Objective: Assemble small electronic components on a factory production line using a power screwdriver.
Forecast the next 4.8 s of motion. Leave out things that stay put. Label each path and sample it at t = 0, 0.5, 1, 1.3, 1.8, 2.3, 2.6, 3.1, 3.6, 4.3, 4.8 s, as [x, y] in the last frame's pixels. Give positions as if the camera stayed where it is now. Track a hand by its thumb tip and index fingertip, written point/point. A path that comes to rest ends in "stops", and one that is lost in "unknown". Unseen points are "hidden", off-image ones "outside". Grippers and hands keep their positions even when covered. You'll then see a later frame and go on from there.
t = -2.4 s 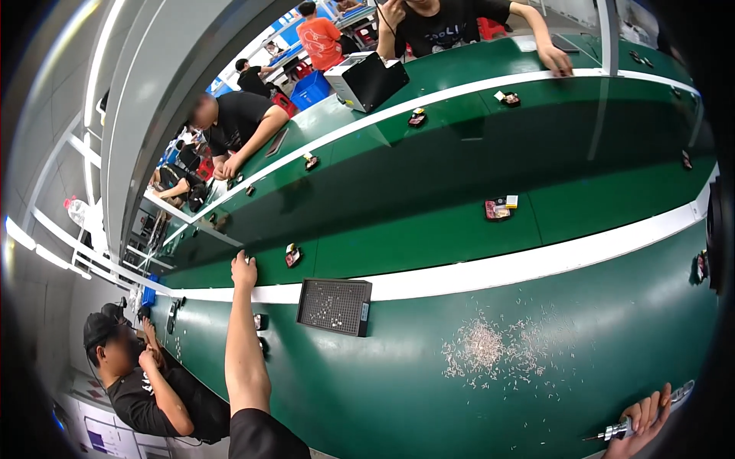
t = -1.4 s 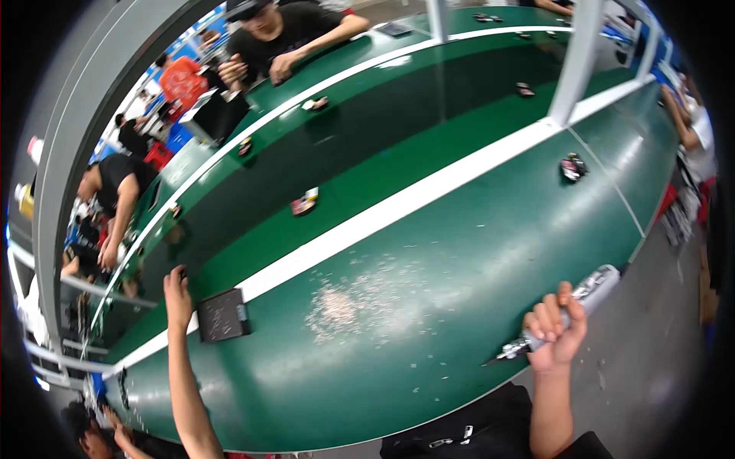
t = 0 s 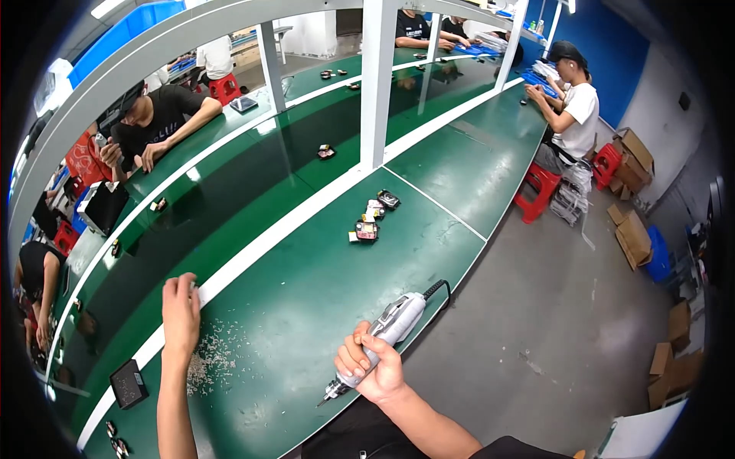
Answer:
silver power screwdriver: [381, 339] [408, 369] [391, 383] [390, 376] [407, 347] [374, 337] [373, 337] [352, 346] [388, 357] [416, 350] [414, 357]
small black electronic module: hidden [341, 361] [341, 371] [353, 377] [362, 385] [368, 386] [371, 387] [372, 381] [323, 399] [114, 428] [114, 428]
left hand: [194, 291]/[190, 276] [331, 371]/[338, 347] [329, 382]/[335, 362] [336, 392]/[341, 370] [345, 400]/[341, 376] [342, 398]/[340, 379] [341, 397]/[340, 378] [343, 401]/[343, 383] [310, 419]/[306, 398] [180, 384]/[177, 380] [174, 388]/[171, 381]
right hand: [365, 337]/[366, 342] [403, 370]/[396, 377] [362, 393]/[361, 398] [365, 389]/[363, 391] [424, 322]/[418, 328] [384, 307]/[374, 322] [382, 308]/[373, 322] [341, 358]/[350, 352] [395, 366]/[404, 359] [428, 334]/[428, 338] [423, 343]/[422, 348]

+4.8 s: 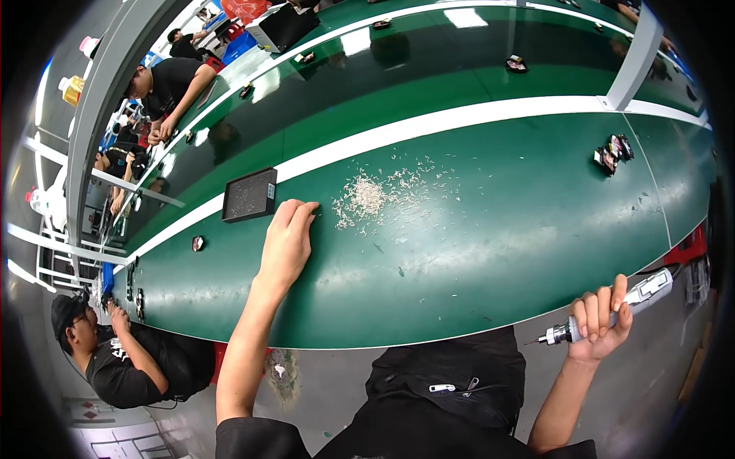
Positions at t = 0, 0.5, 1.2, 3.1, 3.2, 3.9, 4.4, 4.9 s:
silver power screwdriver: [609, 310] [606, 309] [601, 308] [634, 284] [634, 287] [596, 322] [585, 315] [585, 313]
small black electronic module: [517, 64] [517, 64] [517, 64] [482, 70] [494, 73] [573, 255] [574, 260] [581, 266]
left hand: [313, 218]/[314, 209] [314, 223]/[319, 210] [440, 298]/[447, 295] [466, 84]/[473, 62] [471, 91]/[486, 69] [533, 274]/[543, 259] [531, 276]/[546, 261] [529, 299]/[548, 280]

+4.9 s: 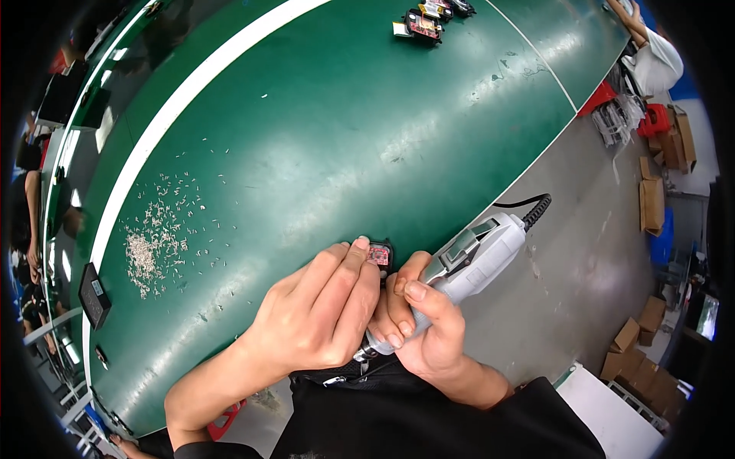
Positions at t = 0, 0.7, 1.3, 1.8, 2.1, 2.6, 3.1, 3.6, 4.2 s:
silver power screwdriver: [454, 275] [459, 270] [458, 266] [502, 213] [487, 207] [466, 217] [503, 254] [535, 243] [505, 269]
small black electronic module: [379, 256] [387, 255] [387, 259] [387, 261] [385, 263] [384, 261] [375, 272] [152, 333] [104, 363]
left hand: [355, 286]/[366, 255] [361, 279]/[367, 253] [352, 285]/[363, 257] [353, 292]/[367, 261] [352, 289]/[366, 262] [350, 290]/[364, 263] [363, 289]/[367, 266] [164, 346]/[139, 333] [172, 316]/[165, 303]
right hand: [412, 285]/[409, 290] [408, 288]/[406, 288] [414, 286]/[413, 289] [581, 160]/[526, 177] [547, 140]/[499, 166] [519, 208]/[471, 204] [442, 304]/[457, 258] [579, 242]/[562, 239] [546, 255]/[527, 261]

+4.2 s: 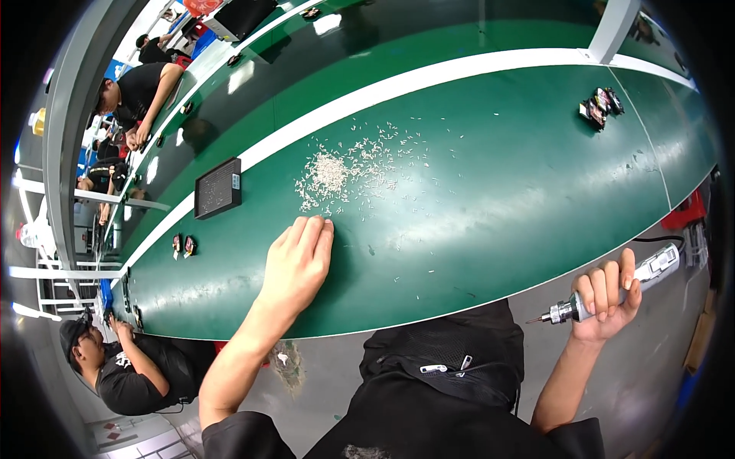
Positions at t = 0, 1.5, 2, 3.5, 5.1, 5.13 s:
silver power screwdriver: [614, 287] [590, 319] [622, 302] [595, 301] [640, 243] [638, 241]
small black electronic module: [591, 115] [591, 115] [591, 115] [532, 211] [545, 274] [544, 274]
left hand: [321, 239]/[325, 224] [467, 325]/[472, 334] [499, 314]/[498, 315] [518, 229]/[540, 199] [511, 284]/[535, 263] [511, 283]/[534, 263]
right hand: [640, 280]/[627, 285] [652, 305]/[634, 308] [640, 296]/[627, 300] [596, 290]/[588, 295] [663, 228]/[646, 229] [660, 225]/[643, 228]

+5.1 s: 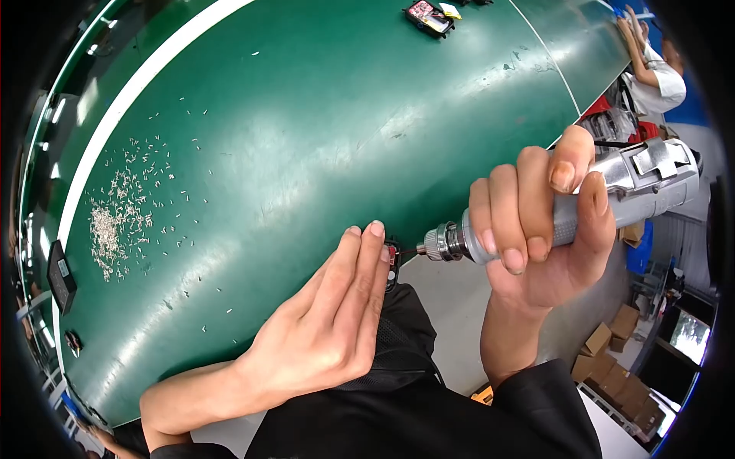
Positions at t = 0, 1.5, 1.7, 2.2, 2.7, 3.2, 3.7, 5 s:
silver power screwdriver: [557, 213] [554, 246] [530, 252] [516, 263] [519, 267] [509, 301] [460, 384] [553, 267]
small black electronic module: [392, 262] [127, 331] [92, 348] stops
left hand: [346, 286]/[370, 252] [132, 357]/[107, 340] [186, 338]/[169, 321] [208, 336]/[203, 326] [183, 306]/[179, 308] [181, 331]/[192, 321] [284, 397]/[285, 393] [381, 311]/[376, 262]
right hand: [604, 179]/[569, 190] [597, 247]/[574, 242] [578, 245]/[556, 244] [564, 254]/[544, 255] [562, 259]/[541, 258] [566, 295]/[538, 294] [613, 342]/[573, 369] [588, 241]/[573, 253]

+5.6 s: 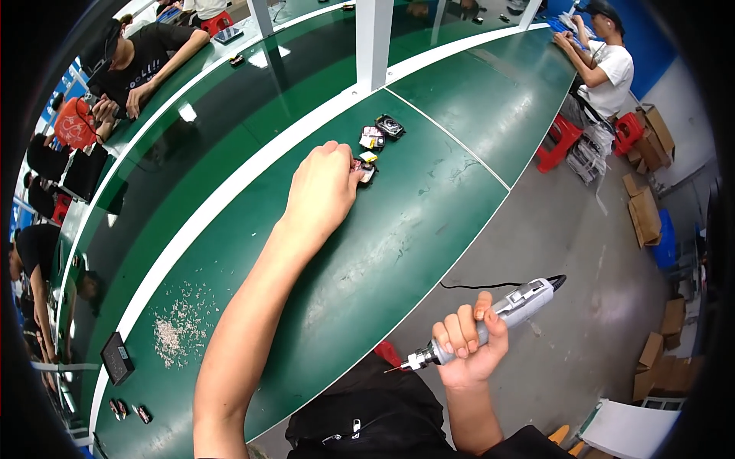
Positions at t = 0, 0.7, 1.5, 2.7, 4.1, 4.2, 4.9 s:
silver power screwdriver: [482, 325] [403, 360] [423, 350] [371, 344] [431, 350] [431, 350] [388, 381]
small black electronic module: [362, 171] [346, 347] [345, 361] [335, 365] [138, 407] stops
left hand: [361, 172]/[345, 169] [329, 361]/[332, 339] [327, 375]/[332, 352] [333, 371]/[335, 355] [182, 373]/[178, 369] [181, 373]/[178, 368] [277, 394]/[281, 389]
right hand: [493, 310]/[483, 318] [387, 361]/[381, 365] [457, 323]/[434, 337] [335, 348]/[350, 343] [460, 337]/[455, 338] [460, 338]/[454, 340] [415, 371]/[402, 377]

